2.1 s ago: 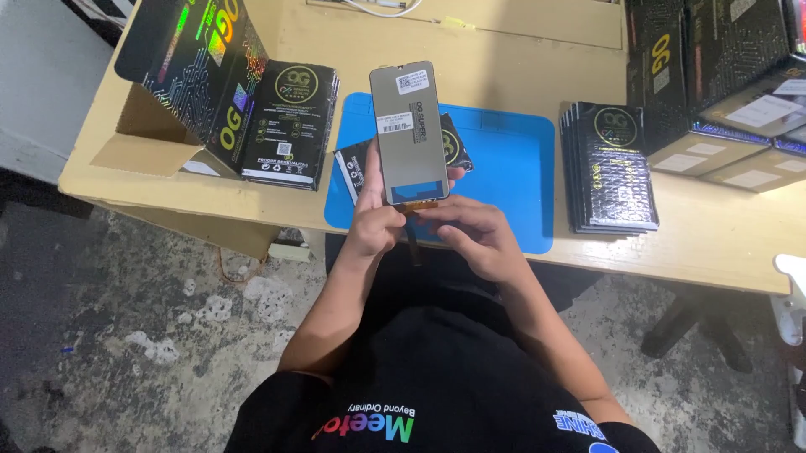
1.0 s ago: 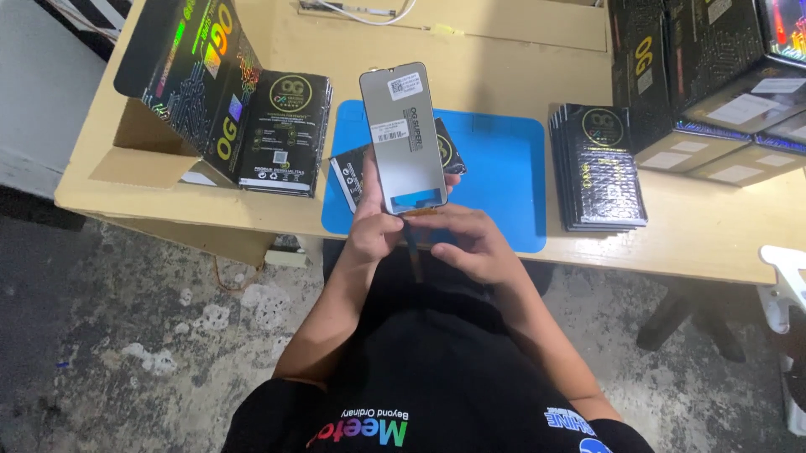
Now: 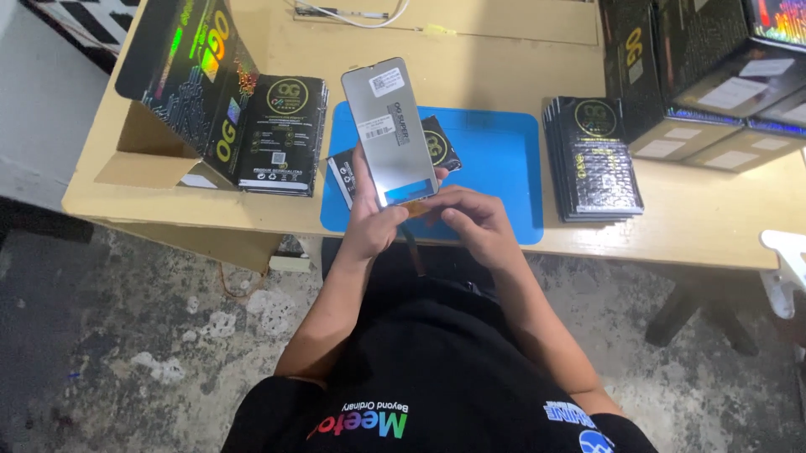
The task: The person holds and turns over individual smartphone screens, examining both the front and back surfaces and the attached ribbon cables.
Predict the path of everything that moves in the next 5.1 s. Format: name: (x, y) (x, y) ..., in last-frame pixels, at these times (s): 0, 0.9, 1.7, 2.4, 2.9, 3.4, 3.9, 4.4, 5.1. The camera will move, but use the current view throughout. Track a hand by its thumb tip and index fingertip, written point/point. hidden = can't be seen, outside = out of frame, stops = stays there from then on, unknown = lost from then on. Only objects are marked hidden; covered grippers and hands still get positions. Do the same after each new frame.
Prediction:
smartphone screen: (390, 133) (393, 140) (386, 138) (401, 143) (437, 156) (436, 158) (436, 158) (436, 158) (420, 149)
left hand: (407, 217)/(372, 128) (397, 209)/(374, 133) (393, 200)/(370, 134) (405, 200)/(385, 138) (443, 227)/(424, 146) (447, 216)/(420, 143) (444, 216)/(419, 145) (443, 217)/(418, 145) (427, 209)/(407, 141)
right hand: (443, 211)/(424, 205) (431, 234)/(408, 212) (416, 265)/(389, 248) (472, 258)/(446, 233) (444, 246)/(442, 203) (444, 247)/(443, 206) (446, 245)/(442, 206) (446, 243)/(439, 205) (437, 219)/(475, 157)

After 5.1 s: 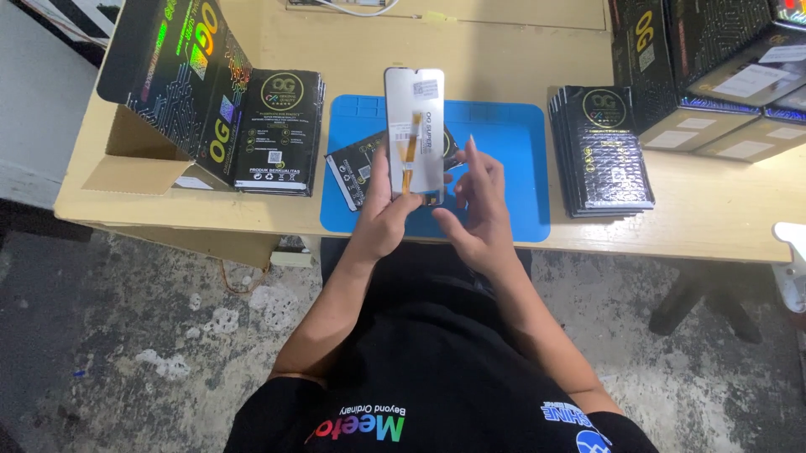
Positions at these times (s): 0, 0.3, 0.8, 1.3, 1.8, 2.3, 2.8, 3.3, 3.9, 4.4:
smartphone screen: (416, 136) (420, 137) (414, 139) (412, 137) (417, 137) (424, 144) (459, 181) (475, 212) (478, 220) (476, 208)
left hand: (424, 198)/(401, 128) (426, 199)/(406, 126) (414, 197)/(398, 132) (420, 199)/(398, 131) (428, 201)/(404, 130) (423, 207)/(407, 131) (426, 233)/(440, 149) (426, 242)/(463, 173) (437, 254)/(466, 186) (432, 244)/(462, 178)
right hand: (435, 208)/(473, 143) (409, 215)/(452, 139) (424, 212)/(449, 146) (416, 218)/(451, 145) (420, 214)/(456, 147) (439, 222)/(448, 201) (465, 226)/(461, 223) (525, 217)/(528, 201) (549, 207)/(519, 157) (550, 203)/(542, 167)

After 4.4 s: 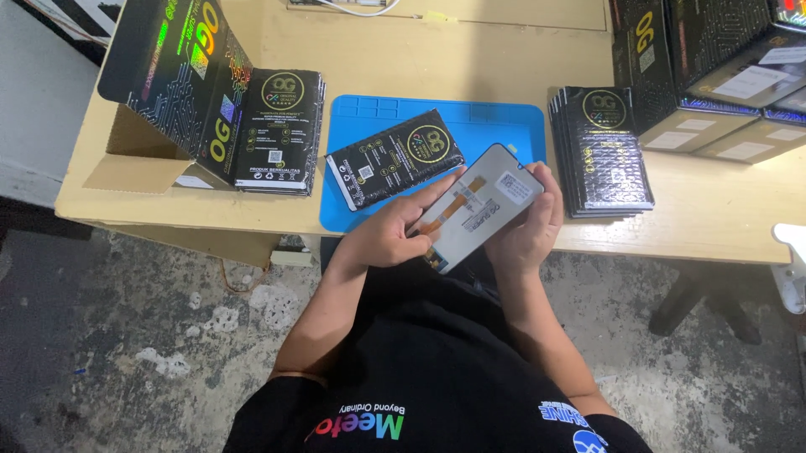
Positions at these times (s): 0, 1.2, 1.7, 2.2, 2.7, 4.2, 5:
smartphone screen: (477, 208) (495, 167) (488, 169) (453, 206) (437, 230) (487, 168) (467, 165)
left hand: (433, 243)/(463, 177) (476, 236)/(491, 194) (469, 246)/(484, 239) (459, 240)/(467, 231) (408, 217)/(412, 205) (422, 197)/(434, 191) (422, 205)/(422, 185)
right hand: (551, 202)/(544, 167) (493, 180)/(521, 124) (483, 186)/(509, 117) (456, 221)/(469, 141) (438, 251)/(432, 163) (523, 186)/(515, 129) (541, 165)/(541, 155)

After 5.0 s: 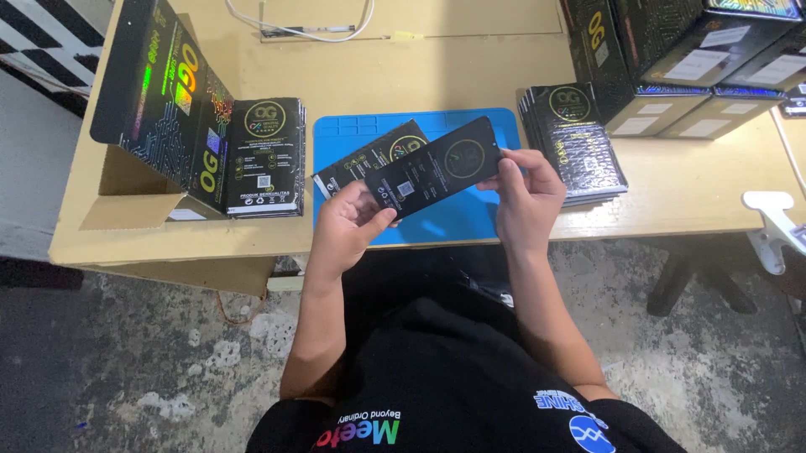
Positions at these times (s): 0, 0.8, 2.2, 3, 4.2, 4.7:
smartphone screen: (433, 170) (439, 171) (482, 173) (536, 167) (529, 190) (521, 189)
black bubble sleeve with gold logo: (375, 165) (375, 165) (372, 170) (392, 180) (394, 202) (385, 211)
left hand: (396, 213)/(393, 193) (397, 217)/(395, 196) (423, 229)/(411, 170) (401, 210)/(401, 149) (401, 238)/(434, 180) (388, 249)/(424, 181)
right hand: (503, 162)/(502, 152) (511, 166)/(519, 144) (490, 175)/(490, 167) (550, 175)/(544, 167) (526, 181)/(539, 162) (517, 185)/(535, 159)

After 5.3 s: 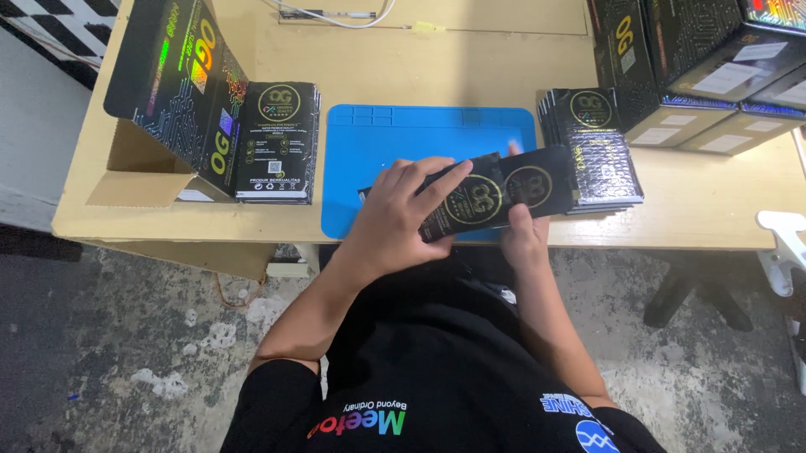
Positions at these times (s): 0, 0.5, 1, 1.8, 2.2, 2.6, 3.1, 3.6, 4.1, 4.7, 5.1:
black bubble sleeve with gold logo: (441, 204) (476, 198) (445, 161) (618, 151) (613, 146) (612, 149) (604, 149) stops
black bubble sleeve with gold logo: (277, 140) (277, 140) (277, 140) (277, 140) (277, 140) (283, 146) (288, 167) (384, 204) (445, 190) (434, 195) (427, 199)
left hand: (447, 237)/(472, 165) (480, 234)/(462, 149) (473, 200)/(393, 121) (313, 227)/(320, 232) (283, 228)/(289, 190) (293, 215)/(294, 194) (283, 230)/(282, 219) (332, 233)/(332, 227) (395, 207)/(405, 173) (423, 248)/(405, 161) (410, 233)/(399, 161)
right hand: (521, 202)/(519, 142) (491, 248)/(495, 176) (469, 223)/(466, 198) (637, 194)/(645, 178) (631, 176)/(628, 168) (617, 188)/(628, 170) (620, 195)/(637, 174) (576, 247)/(577, 225) (512, 198)/(522, 190) (504, 205)/(519, 188) (502, 198)/(502, 194)

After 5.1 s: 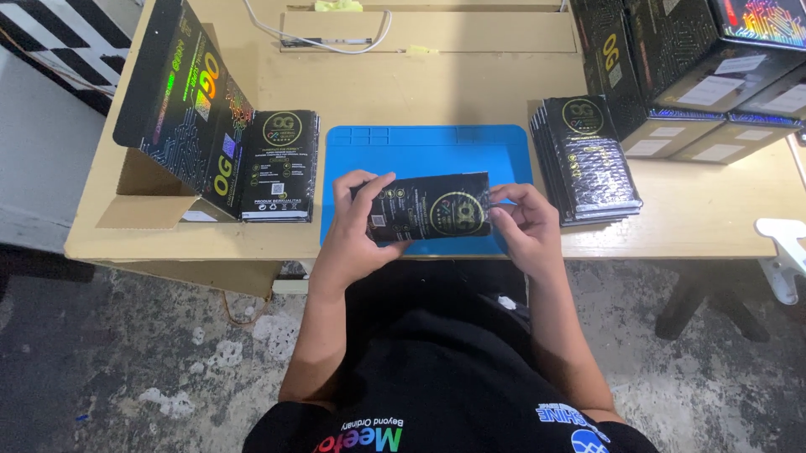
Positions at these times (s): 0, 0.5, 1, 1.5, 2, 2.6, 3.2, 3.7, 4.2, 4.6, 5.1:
black bubble sleeve with gold logo: (422, 208) (417, 211) (381, 162) (393, 178) stops
smartphone screen: hidden hidden (513, 156) (460, 193) (448, 202) (450, 203) (440, 188) (430, 176) (418, 174) stops
clear printed protective film: hidden hidden (513, 156) (460, 193) (448, 202) (450, 203) (433, 198) (418, 208) (417, 217) (417, 206) (415, 211)
left hand: (408, 242)/(394, 172) (394, 229)/(395, 182) (379, 206)/(335, 144) (400, 228)/(397, 199) (404, 241)/(400, 227) (402, 247)/(403, 218) (399, 236)/(399, 208) (384, 217)/(383, 186) (359, 200)/(361, 175) stops
right hand: (496, 206)/(496, 202) (472, 224)/(472, 233) (543, 194)/(538, 185) (499, 206)/(493, 198) (510, 209)/(506, 192) (514, 204)/(516, 198) (470, 224)/(472, 222) (472, 237)/(473, 238) (480, 224)/(476, 225) (488, 210)/(482, 214) (485, 215)/(480, 220)

